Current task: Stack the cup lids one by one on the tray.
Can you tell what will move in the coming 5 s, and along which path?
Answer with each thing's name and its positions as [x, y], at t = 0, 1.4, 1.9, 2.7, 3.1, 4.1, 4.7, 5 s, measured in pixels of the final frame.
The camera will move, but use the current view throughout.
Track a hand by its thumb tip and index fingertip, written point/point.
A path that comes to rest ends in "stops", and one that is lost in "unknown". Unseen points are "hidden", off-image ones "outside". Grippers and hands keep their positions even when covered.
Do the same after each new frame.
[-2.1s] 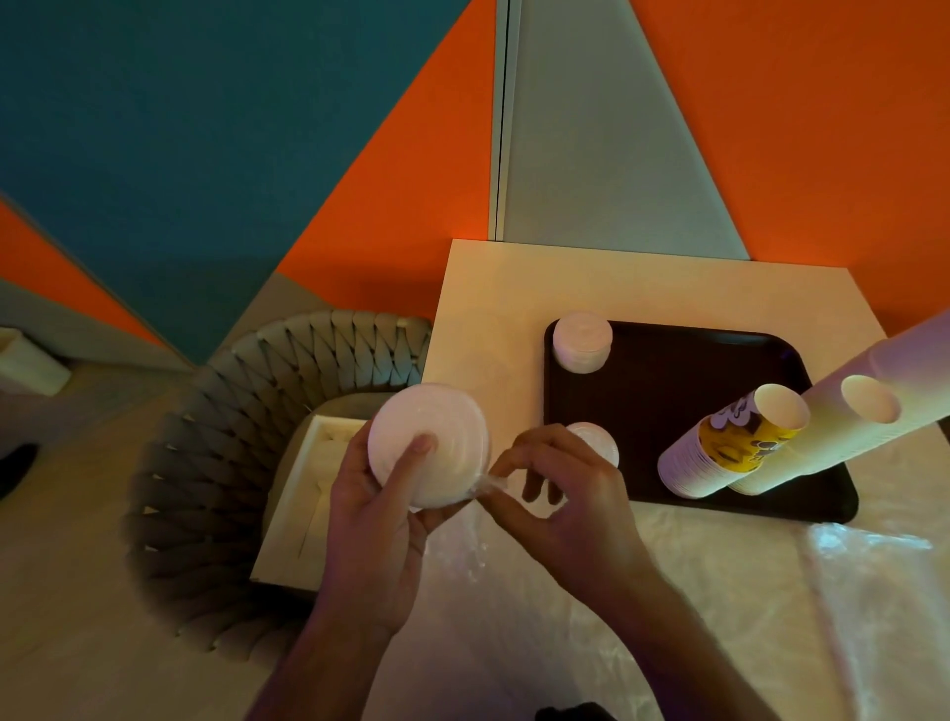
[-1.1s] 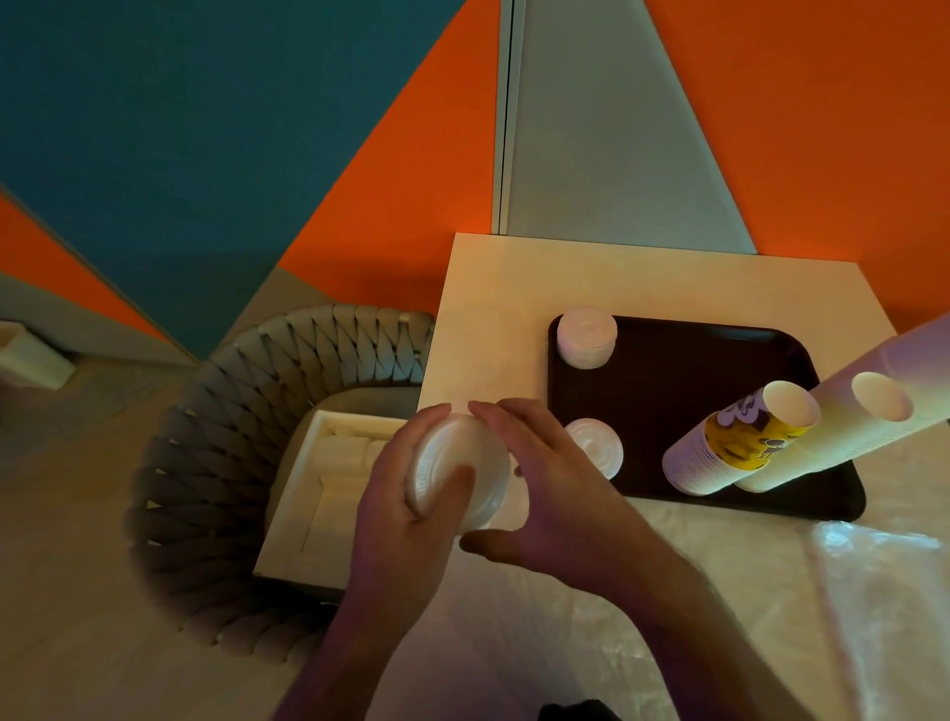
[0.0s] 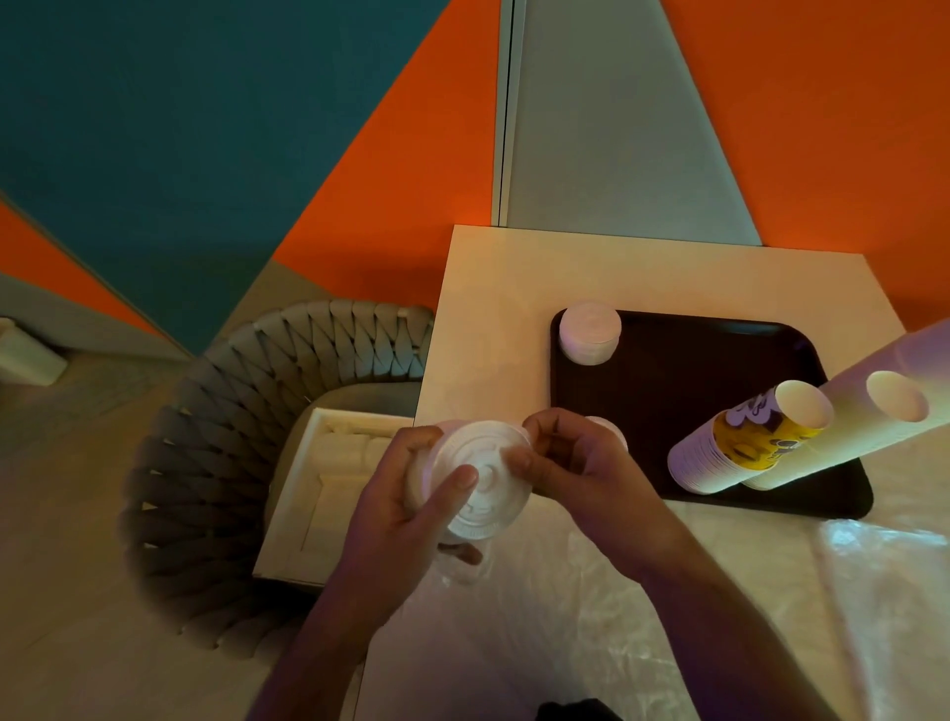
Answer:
stack of white cup lids: [457, 480] [450, 500] [455, 497] [478, 480] [474, 482] [468, 480] [457, 479] [447, 488]
white plastic cup lid: [479, 479] [591, 443] [594, 444] [604, 437] stops
white plastic cup lid: hidden [459, 497] [465, 493] [483, 481] [477, 483] [471, 482] [477, 484] [494, 467]
clear plastic wrapper: [463, 562] [452, 578] [457, 575] [477, 552] [474, 549] [464, 555] [453, 564] [449, 562]
left hand: [479, 476]/[464, 437] [459, 500]/[441, 442] [456, 500]/[444, 440] [487, 475]/[471, 416] [482, 472]/[467, 418] [475, 473]/[458, 413] [460, 465]/[457, 425] [446, 465]/[439, 454]
right hand: [510, 455]/[512, 451] [574, 479]/[598, 439] [573, 470]/[597, 441] [518, 449]/[511, 431] [511, 455]/[519, 439] [508, 464]/[520, 467] [512, 462]/[526, 464] [524, 448]/[536, 443]

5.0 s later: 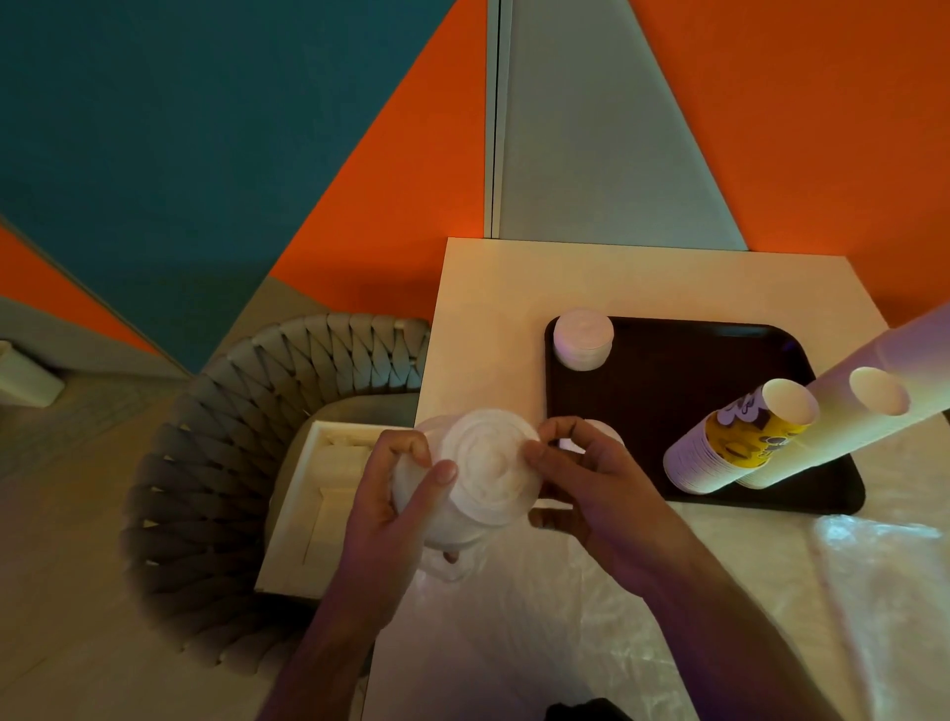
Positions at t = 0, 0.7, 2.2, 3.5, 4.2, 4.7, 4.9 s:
stack of white cup lids: [447, 491] [459, 485] [469, 493] [464, 502] [453, 494] stops
white plastic cup lid: [491, 467] [562, 430] [602, 445] [602, 445] hidden hidden hidden
white plastic cup lid: hidden [462, 481] [475, 490] [498, 471] [591, 445] stops
clear plastic wrapper: [450, 562] [463, 563] [471, 566] [464, 577] [453, 573] stops
left hand: [445, 468]/[438, 458] [460, 469]/[442, 452] [477, 482]/[464, 431] [474, 472]/[478, 486] [460, 488]/[440, 495] [451, 491]/[444, 486] [459, 489]/[437, 438]
right hand: [520, 450]/[532, 445] [533, 468]/[569, 420] [502, 466]/[495, 444] [463, 532]/[503, 449] [575, 469]/[602, 432] [569, 476]/[595, 435] [568, 462]/[598, 419]

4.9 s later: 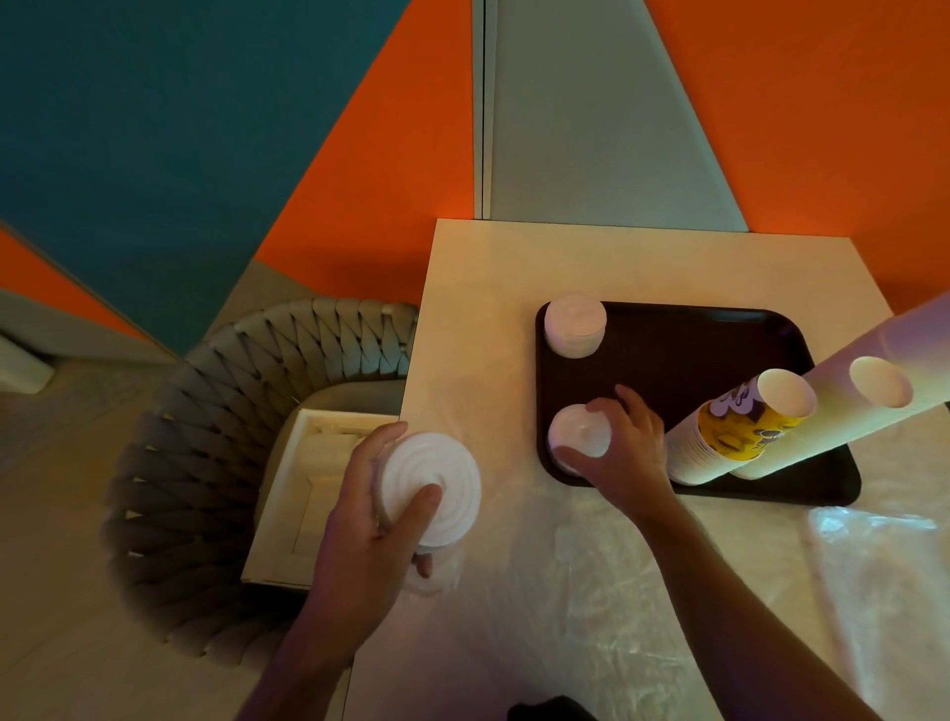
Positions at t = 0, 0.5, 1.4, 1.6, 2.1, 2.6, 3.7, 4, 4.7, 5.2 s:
stack of white cup lids: [429, 491] [447, 486] [454, 490] [449, 490] [437, 499] [439, 509] [431, 497] [433, 495] [440, 497] [435, 507]
white plastic cup lid: [429, 491] [447, 487] [456, 492] [456, 491] [454, 501] [469, 464] [577, 434] stops
clear plastic wrapper: [432, 574] [451, 566] [454, 572] [452, 574] [438, 585] [434, 583] [432, 579] [432, 578] [439, 577] [431, 592]
left hand: [436, 487]/[412, 433] [458, 485]/[440, 421] [466, 494]/[448, 426] [466, 490]/[444, 413] [446, 492]/[444, 453] [443, 465]/[425, 479] [438, 490]/[419, 444] [438, 487]/[421, 439] [449, 485]/[440, 434] [447, 495]/[436, 442]
right hand: [556, 454]/[589, 409] [480, 456]/[475, 418] [487, 449]/[493, 441] [487, 447]/[493, 441] [491, 458]/[493, 457] [466, 480]/[495, 403] [561, 468]/[591, 417] [559, 476]/[589, 424] [471, 464]/[465, 436] [467, 476]/[472, 455]

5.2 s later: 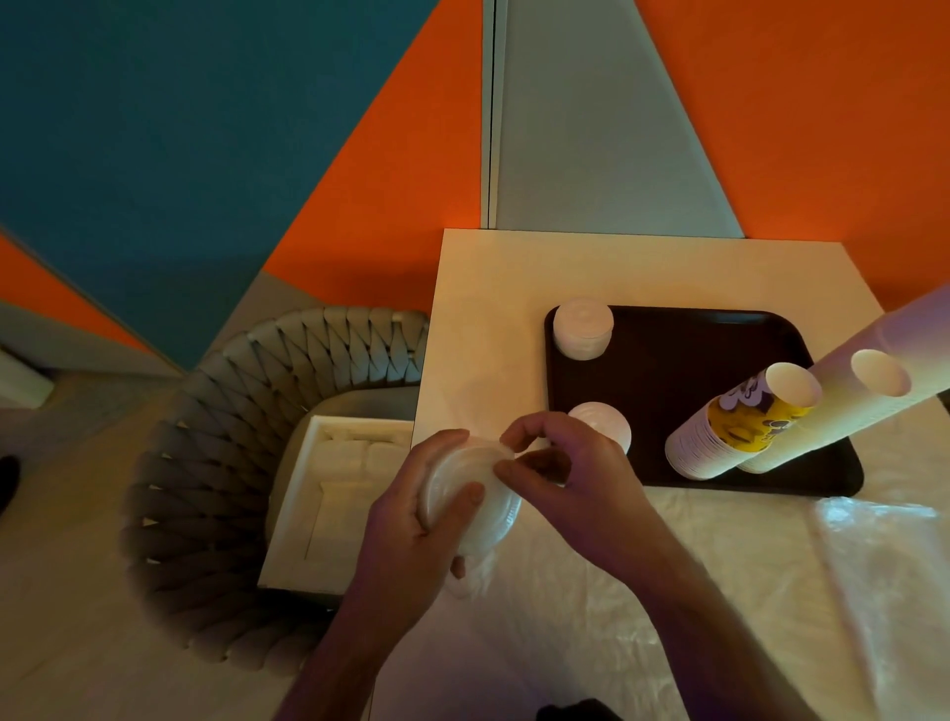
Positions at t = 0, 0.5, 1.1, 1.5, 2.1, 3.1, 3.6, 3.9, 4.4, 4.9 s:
stack of white cup lids: [469, 495] [466, 502] [478, 506] [471, 496] [472, 506] [492, 488] [501, 497] [498, 493] [499, 493] [484, 484]
white plastic cup lid: [471, 495] [490, 477] [510, 476] [601, 415] [590, 430] [613, 424] [613, 424] [613, 424] [613, 424] hidden
white plastic cup lid: hidden hidden hidden [484, 494] [488, 498] [504, 484] [512, 496] [522, 487] [528, 469] [595, 417]
clear plastic wrapper: [469, 575] [466, 583] [481, 583] [474, 578] [479, 585] [495, 567] [499, 575] [495, 574] [492, 571] [477, 556]
left hand: [480, 483]/[468, 433] [474, 473]/[468, 458] [493, 468]/[486, 478] [483, 488]/[459, 459] [484, 502]/[459, 457] [508, 483]/[490, 432] [516, 492]/[501, 438] [504, 481]/[503, 472] [505, 480]/[495, 500] [484, 486]/[469, 481]
right hand: [498, 466]/[502, 446] [513, 447]/[521, 439] [468, 542]/[502, 452] [573, 443]/[602, 397] [570, 460]/[596, 413] [518, 462]/[511, 435] [519, 466]/[534, 451] [534, 456]/[544, 454] [494, 528]/[520, 432] [559, 450]/[594, 399]

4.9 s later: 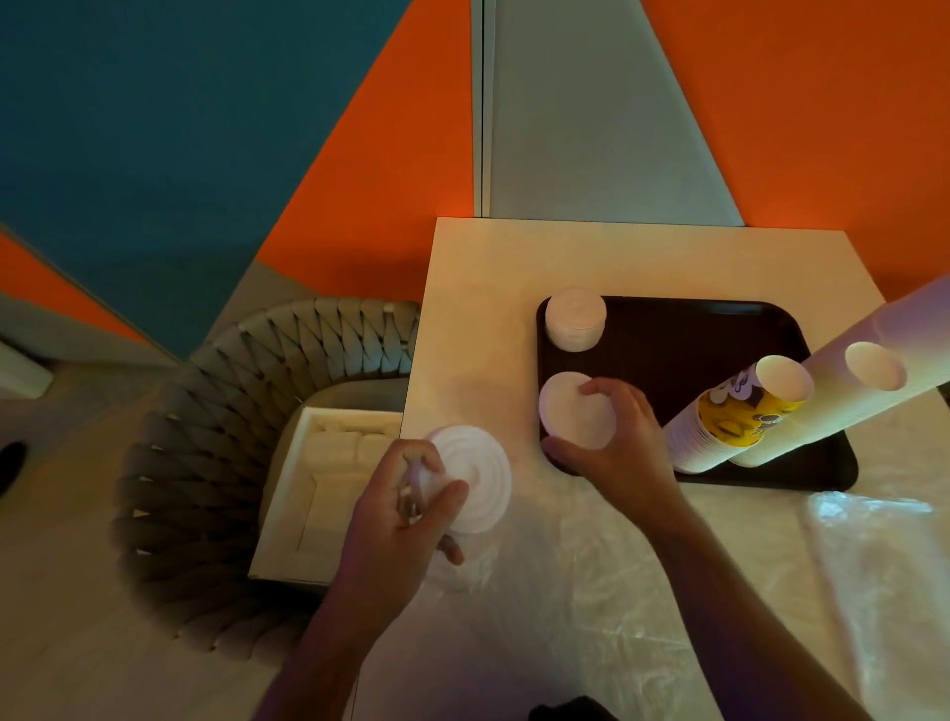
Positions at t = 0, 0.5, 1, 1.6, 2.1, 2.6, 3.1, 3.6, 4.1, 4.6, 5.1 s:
stack of white cup lids: [462, 480] [462, 492] [466, 486] [478, 476] [480, 476] [466, 490] [471, 488] [454, 479] [459, 482] [461, 481] [475, 476]
white plastic cup lid: [462, 480] [466, 490] [471, 484] [483, 475] [485, 476] [488, 456] [487, 452] [579, 396] [580, 418] [582, 422] [600, 409]
white plastic cup lid: hidden hidden hidden hidden hidden hidden hidden [456, 477] [465, 477] [468, 475] [483, 472]
clear plastic wrapper: [453, 553] [457, 564] [461, 561] [470, 549] [472, 552] [456, 558] [459, 558] [455, 550] [461, 547] [463, 545] [469, 539]
left hand: [462, 482]/[446, 477] [463, 497]/[444, 440] [467, 494]/[448, 435] [485, 477]/[468, 423] [480, 475]/[461, 414] [463, 478]/[467, 478] [477, 460]/[466, 475] [459, 480]/[453, 479] [460, 484]/[459, 477] [463, 483]/[460, 463] [483, 485]/[465, 422]
right hand: [544, 444]/[580, 393] [562, 454]/[587, 403] [561, 460]/[591, 409] [519, 427]/[516, 410] [509, 444]/[510, 429] [516, 423]/[521, 421] [469, 514]/[498, 433] [548, 430]/[580, 385] [563, 449]/[589, 402] [566, 455]/[589, 408] [518, 436]/[517, 418]

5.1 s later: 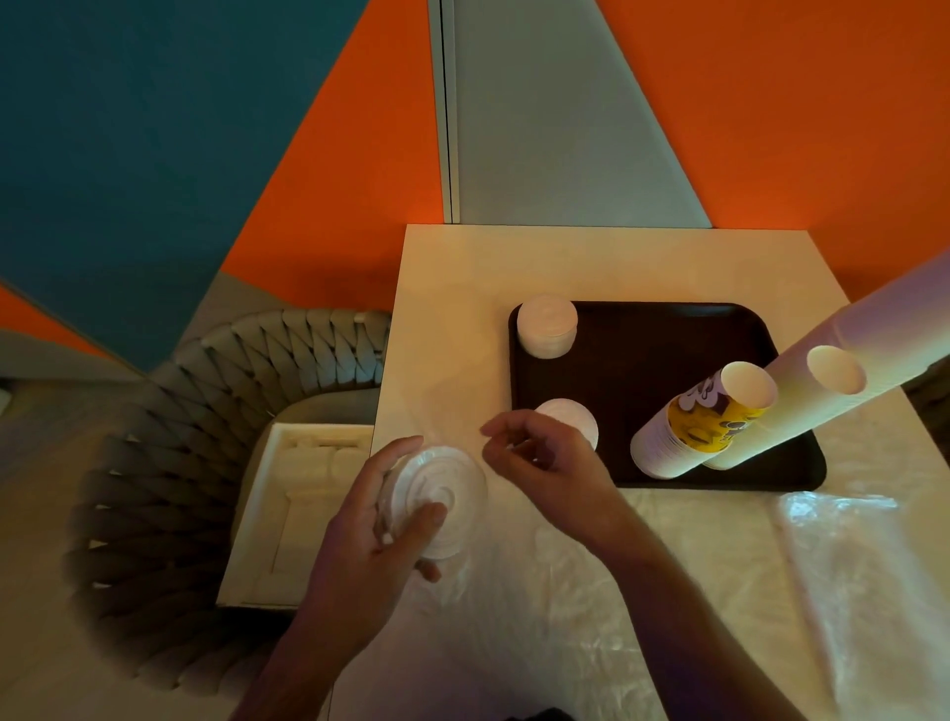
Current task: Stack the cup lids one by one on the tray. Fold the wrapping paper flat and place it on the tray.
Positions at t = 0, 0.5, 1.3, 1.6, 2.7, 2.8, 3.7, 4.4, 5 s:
white plastic cup lid: [438, 501] [456, 471] [551, 417] [558, 427] [550, 372] [549, 372] [556, 368] stops
short pile of white cup lids: [567, 427] [567, 427] [567, 427] [567, 427] [549, 371] stops
clear plastic wrapper: [430, 568] [414, 538] [412, 525] [413, 533] [410, 530] [412, 528] [471, 504] [642, 497] [873, 590]
left hand: [444, 510]/[425, 443] [441, 503]/[435, 457] [433, 509]/[429, 477] [429, 517]/[430, 488] [415, 514]/[417, 486] [422, 511]/[419, 481] [435, 489]/[402, 504] [529, 460]/[566, 469] [764, 504]/[767, 534]
right hand: [484, 453]/[483, 435] [488, 448]/[484, 431] [522, 452]/[554, 398] [541, 457]/[571, 406] [535, 407]/[559, 355] [535, 406]/[559, 354] [521, 457]/[478, 466] [764, 468]/[783, 483] outside

